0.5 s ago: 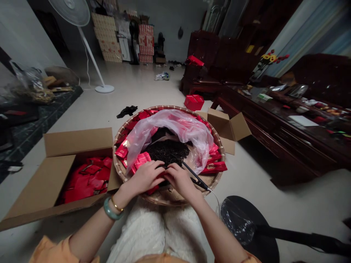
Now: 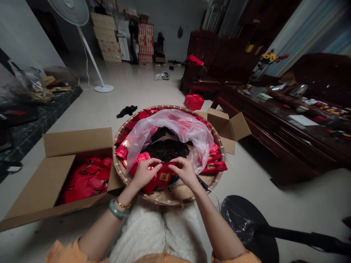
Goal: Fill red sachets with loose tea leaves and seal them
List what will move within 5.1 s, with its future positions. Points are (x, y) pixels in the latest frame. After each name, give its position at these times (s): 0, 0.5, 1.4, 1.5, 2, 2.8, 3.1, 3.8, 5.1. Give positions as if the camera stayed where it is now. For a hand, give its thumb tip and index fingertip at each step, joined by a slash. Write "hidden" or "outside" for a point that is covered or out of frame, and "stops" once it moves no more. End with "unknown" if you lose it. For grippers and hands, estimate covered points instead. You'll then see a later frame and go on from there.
red sachet with gold print: (163, 175) (163, 173) (167, 175) (167, 175) (163, 178) (161, 182) (160, 183) (164, 185) (165, 183)
black handheld heat sealer: (201, 181) (201, 181) (201, 181) (201, 181) (201, 181) (201, 181) (201, 181) (201, 181) (188, 173)
left hand: (161, 164)/(162, 163) (164, 162)/(162, 164) (174, 180)/(170, 176) (174, 183)/(170, 177) (168, 184)/(163, 182) (165, 188)/(161, 187) (162, 185)/(166, 179) (161, 169)/(170, 183) (162, 172)/(171, 182)
right hand: (169, 166)/(169, 162) (171, 161)/(173, 162) (170, 161)/(171, 162) (169, 162)/(170, 164) (173, 173)/(167, 180) (162, 184)/(161, 184) (176, 160)/(176, 148) (160, 164)/(170, 169) (185, 175)/(183, 165)

